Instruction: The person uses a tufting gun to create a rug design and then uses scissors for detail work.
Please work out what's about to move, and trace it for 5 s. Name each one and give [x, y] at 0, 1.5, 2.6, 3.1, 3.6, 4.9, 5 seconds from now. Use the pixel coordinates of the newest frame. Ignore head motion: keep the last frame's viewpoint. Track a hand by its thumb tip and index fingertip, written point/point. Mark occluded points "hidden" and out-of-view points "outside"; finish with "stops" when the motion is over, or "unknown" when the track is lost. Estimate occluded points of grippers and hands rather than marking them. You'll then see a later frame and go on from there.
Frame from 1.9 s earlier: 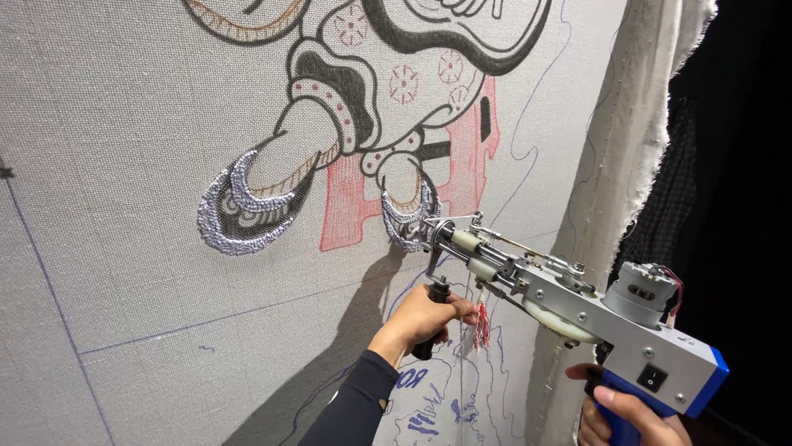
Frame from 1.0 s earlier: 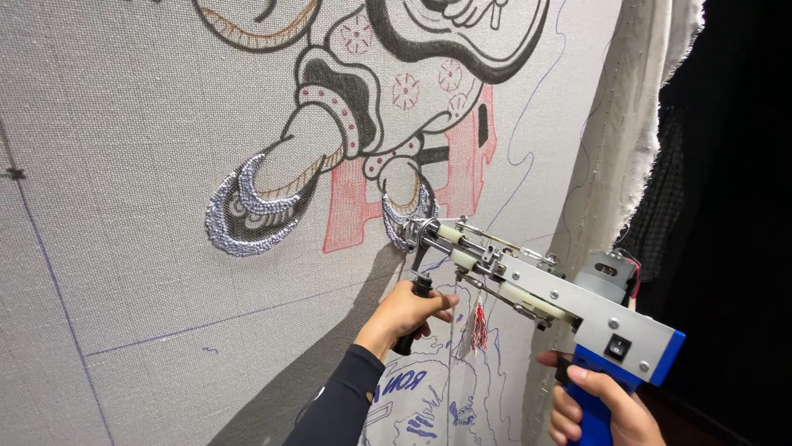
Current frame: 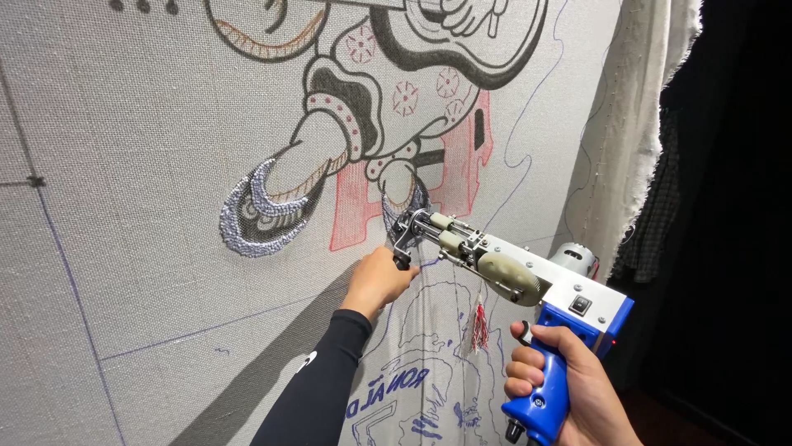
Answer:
blue and silver tufting gun: [527, 275] [549, 285] [606, 306] [577, 348] [352, 332] [318, 360] [330, 362]
left hand: [418, 271]/[395, 269] [452, 273]/[441, 285] [499, 312]/[502, 319] [463, 337]/[469, 344] [279, 382]/[288, 377] [254, 435]/[258, 433] [266, 433]/[267, 430]
right hand: [536, 327]/[515, 330] [564, 358]/[537, 348] [645, 399]/[607, 376] unknown

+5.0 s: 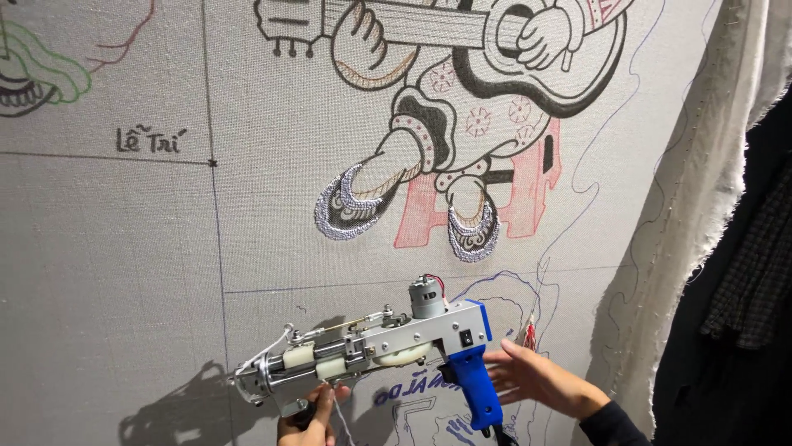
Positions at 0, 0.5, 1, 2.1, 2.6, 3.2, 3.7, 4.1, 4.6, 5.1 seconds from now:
blue and silver tufting gun: [390, 344] [451, 371] [500, 376] [639, 337] [644, 319] [631, 313] [585, 307] [579, 303] [573, 290] [573, 291]
left hand: [328, 390]/[330, 389] [368, 402]/[374, 402] [410, 397]/[414, 386] [509, 316]/[498, 311] [507, 309]/[498, 311] [500, 305]/[491, 308] [469, 288]/[459, 281] [460, 286]/[454, 280] [457, 281]/[451, 273] [461, 280]/[457, 274]
right hand: [500, 346]/[474, 361] [510, 401]/[483, 417] [569, 413]/[520, 429] [689, 408]/[653, 403] [689, 393]/[646, 393] [678, 385]/[638, 387] [583, 371]/[557, 359] [578, 353]/[557, 358] [567, 343]/[550, 347] [565, 350]/[547, 350]

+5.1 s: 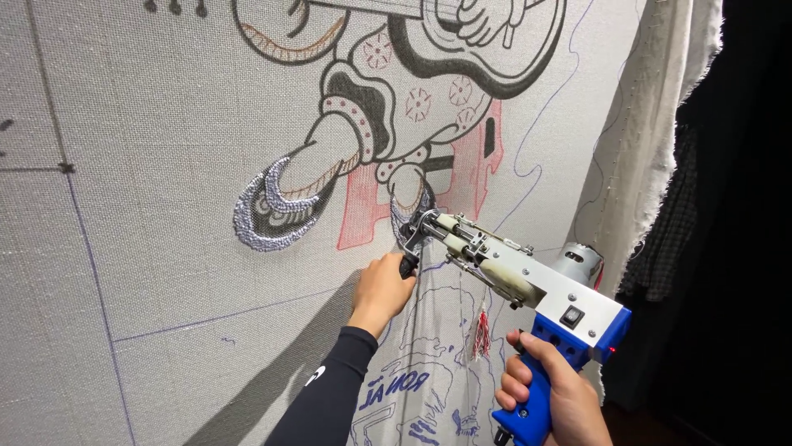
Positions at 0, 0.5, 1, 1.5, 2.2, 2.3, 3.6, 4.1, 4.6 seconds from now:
blue and silver tufting gun: [526, 278] [527, 279] [540, 292] [606, 318] [611, 324] [613, 325] [604, 316] [600, 312] [592, 306]
left hand: [414, 274]/[408, 267] [417, 273]/[410, 266] [436, 270]/[425, 271] [505, 299]/[512, 290] [505, 317]/[504, 321] [503, 326]/[497, 328] [500, 321]/[499, 327] [503, 299]/[500, 305] [499, 296]/[497, 294]
right hand: [528, 336]/[509, 338] [523, 344]/[508, 344] [533, 355]/[519, 352] [624, 401]/[609, 374] [666, 401]/[618, 378] [654, 395]/[613, 373] [640, 398]/[619, 369] [637, 389]/[628, 358] [658, 384]/[653, 343]

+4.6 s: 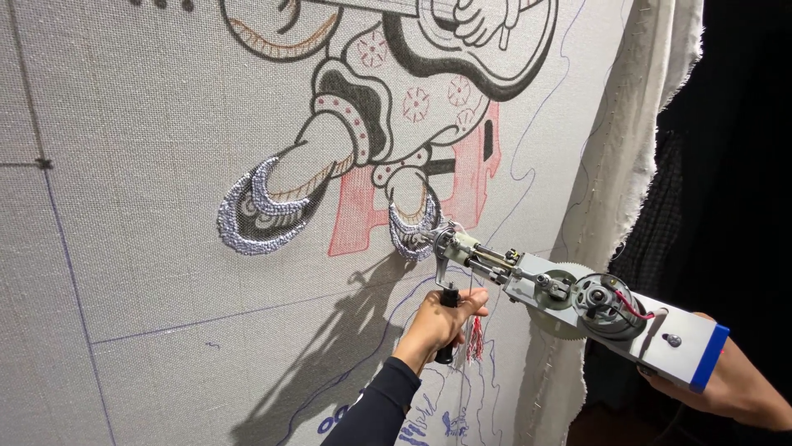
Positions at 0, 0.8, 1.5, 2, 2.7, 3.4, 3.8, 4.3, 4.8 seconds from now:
blue and silver tufting gun: [577, 304] [569, 294] [523, 284] [521, 276] [519, 273] [516, 274] [514, 276] [513, 275] [509, 282]
left hand: [483, 297]/[483, 296] [483, 295]/[484, 292] [450, 275]/[449, 269] [447, 272]/[448, 266] [444, 274]/[444, 268] [442, 276]/[441, 273] [437, 278]/[435, 275] stops
right hand: [646, 379]/[640, 338] [657, 377]/[666, 317] [587, 332]/[566, 267] [586, 325]/[567, 265] [580, 323]/[570, 269] [565, 324]/[557, 281] [564, 330]/[549, 301] [552, 337]/[543, 301] [544, 344]/[538, 311]

